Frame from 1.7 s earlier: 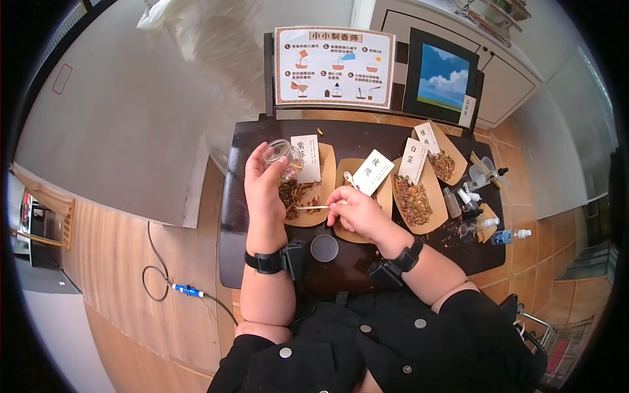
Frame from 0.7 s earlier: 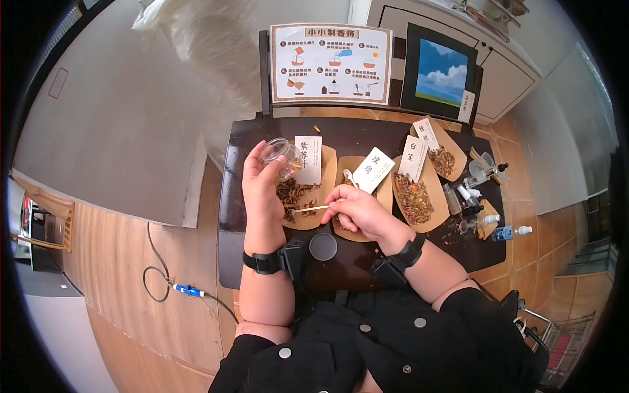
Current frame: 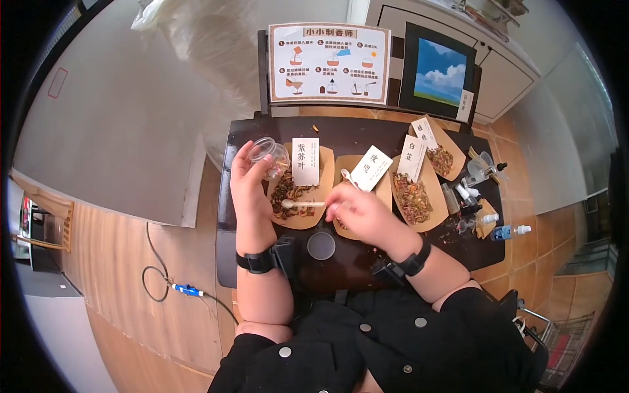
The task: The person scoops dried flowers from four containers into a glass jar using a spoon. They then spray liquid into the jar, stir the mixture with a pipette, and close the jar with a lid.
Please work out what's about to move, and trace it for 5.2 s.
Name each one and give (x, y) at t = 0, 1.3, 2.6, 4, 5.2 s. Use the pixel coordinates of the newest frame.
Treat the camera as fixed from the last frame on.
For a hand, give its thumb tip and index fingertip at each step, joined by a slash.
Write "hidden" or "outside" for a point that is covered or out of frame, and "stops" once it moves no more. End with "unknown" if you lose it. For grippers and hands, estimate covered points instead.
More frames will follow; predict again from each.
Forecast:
small clear round jar: (269, 157) (282, 159) (310, 162) (414, 276) (413, 237)
long white spoon: (304, 203) (313, 208) (334, 162) (329, 178) (329, 178)
left hand: (268, 157)/(254, 141) (277, 159)/(268, 142) (315, 177)/(305, 141) (416, 296)/(429, 263) (410, 257)/(417, 225)
right hand: (334, 206)/(328, 204) (335, 204)/(330, 205) (371, 176)/(363, 171) (506, 254)/(507, 241) (475, 224)/(474, 216)

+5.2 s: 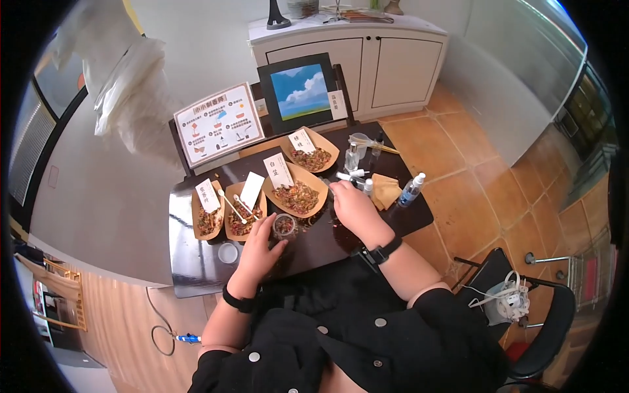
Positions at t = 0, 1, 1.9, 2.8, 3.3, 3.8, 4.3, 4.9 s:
small glass vial: hidden (332, 189) (331, 208) stops
clear spray bottle with blue label: (409, 194) (409, 194) (409, 194) (413, 182) (274, 193) (263, 217) (268, 219) (252, 224)
white spray pump with tube: (419, 180) (419, 180) (419, 180) (438, 173) (289, 162) (272, 186) (291, 180) (339, 154)
left hand: (283, 242)/(273, 215) (264, 252)/(260, 228) (259, 254)/(257, 233) (261, 235)/(260, 213) (255, 188)/(274, 173) (234, 190)/(256, 190) (243, 202)/(260, 192) (234, 219)/(241, 205)
right hand: (337, 196)/(335, 190) (330, 202)/(335, 185) (327, 216)/(339, 194) (427, 168)/(430, 169) (278, 165)/(282, 155) (274, 194)/(264, 177) (290, 183)/(279, 161) (327, 160)/(326, 142)

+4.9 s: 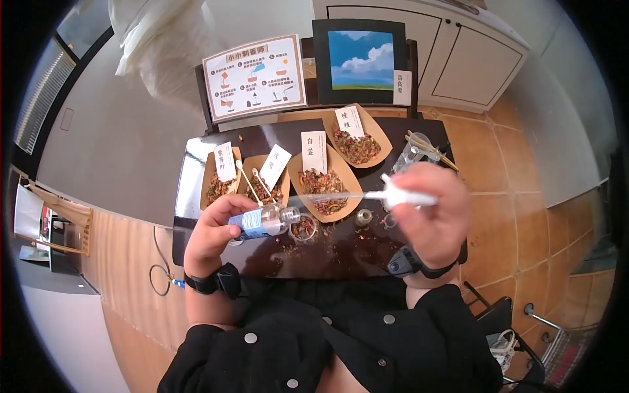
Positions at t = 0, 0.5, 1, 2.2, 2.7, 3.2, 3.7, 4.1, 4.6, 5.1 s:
clear spray bottle with blue label: (263, 222) (265, 228) (265, 217) (263, 223) (268, 231) (267, 232) (275, 239) (477, 176) (447, 184) (446, 193)
white spray pump with tube: (403, 197) (446, 180) (448, 185) (309, 214) (309, 226) (301, 230) (311, 239) (513, 226) (463, 173) (462, 179)
left hand: (237, 230)/(252, 205) (266, 234)/(260, 217) (254, 230)/(253, 200) (249, 232)/(254, 204) (254, 237)/(259, 208) (255, 238)/(261, 210) (262, 249)/(266, 215) (245, 249)/(250, 221) (281, 249)/(286, 224) (252, 251)/(255, 227)
right hand: (385, 211)/(392, 181) (436, 192)/(445, 163) (437, 198)/(447, 169) (309, 233)/(308, 194) (316, 246)/(307, 213) (312, 250)/(306, 220) (319, 253)/(314, 234) (506, 219)/(518, 213) (456, 169)/(465, 170) (438, 208)/(453, 192)

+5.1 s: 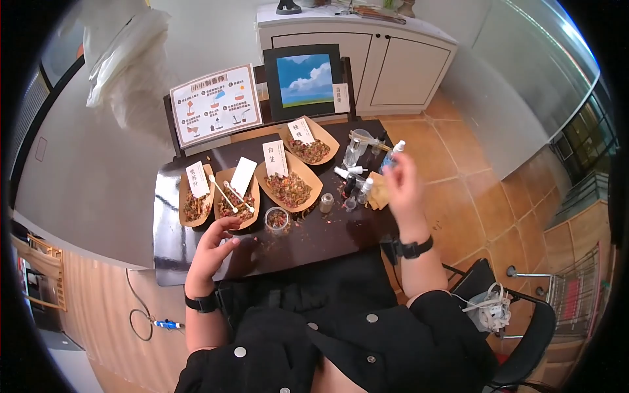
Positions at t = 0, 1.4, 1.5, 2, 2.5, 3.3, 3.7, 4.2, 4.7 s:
small clear round jar: (277, 220) (277, 220) (277, 220) (277, 220) (277, 220) (277, 219) (278, 218) (260, 204) (278, 204)
small glass vial: (326, 203) (326, 203) (326, 203) (326, 203) (326, 203) (314, 220) (312, 217) (311, 216) (303, 220)
small clear funnel: (350, 203) (346, 201) (345, 197) (338, 199) (318, 210) (315, 214) (313, 212) (313, 212) (305, 215)
left hand: (238, 242)/(237, 220) (225, 251)/(225, 232) (227, 251)/(227, 231) (231, 251)/(231, 232) (232, 251)/(232, 233) (270, 233)/(266, 201) (279, 232)/(276, 201) (269, 219)/(260, 188) (279, 217)/(279, 187)
right hand: (383, 169)/(392, 157) (352, 200)/(350, 197) (351, 198)/(342, 190) (344, 205)/(337, 199) (322, 218)/(322, 215) (314, 227)/(314, 202) (310, 223)/(314, 212) (310, 222)/(313, 211) (304, 224)/(307, 215)

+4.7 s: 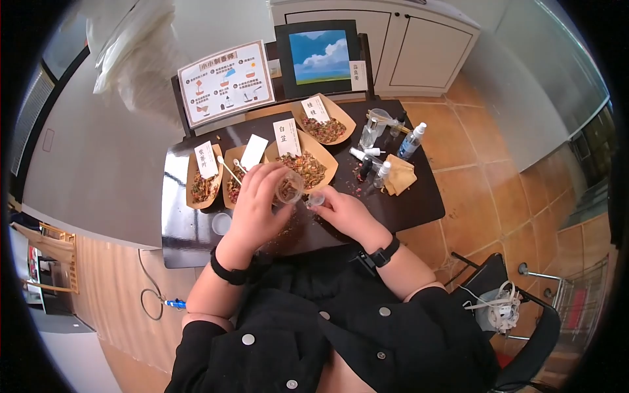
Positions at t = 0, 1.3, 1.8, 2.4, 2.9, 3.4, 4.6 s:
small clear round jar: (287, 187) (286, 179) (291, 179) (296, 179) (295, 176) stops
small clear funnel: (316, 198) (303, 191) (303, 191) (303, 192) (305, 193) hidden hidden
left hand: (287, 201)/(287, 169) (279, 192)/(286, 166) (286, 193)/(297, 173) (289, 197)/(304, 179) (286, 203)/(308, 184) stops
right hand: (315, 208)/(319, 198) (301, 202)/(308, 190) stops

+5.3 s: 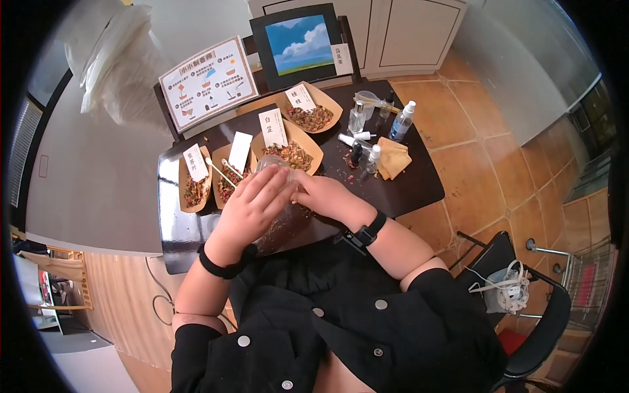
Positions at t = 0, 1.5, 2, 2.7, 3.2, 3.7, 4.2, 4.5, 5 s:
small clear round jar: (274, 171) (275, 170) (275, 170) (262, 188) (283, 197) (285, 201) (287, 204) stops
small clear funnel: hidden (292, 186) (293, 186) (293, 184) (306, 181) stops
left hand: (270, 200)/(294, 182) (271, 193)/(286, 172) (272, 196)/(287, 175) (264, 206)/(247, 177) (282, 213)/(273, 184) (284, 216)/(279, 186) (286, 221)/(283, 188) stops
right hand: (291, 196)/(296, 181) (291, 196)/(296, 180) (291, 196)/(295, 181) (292, 195)/(297, 179) (304, 192)/(308, 178) (306, 191)/(306, 181) (311, 191)/(307, 186) (315, 193)/(313, 194) (322, 190)/(309, 180)

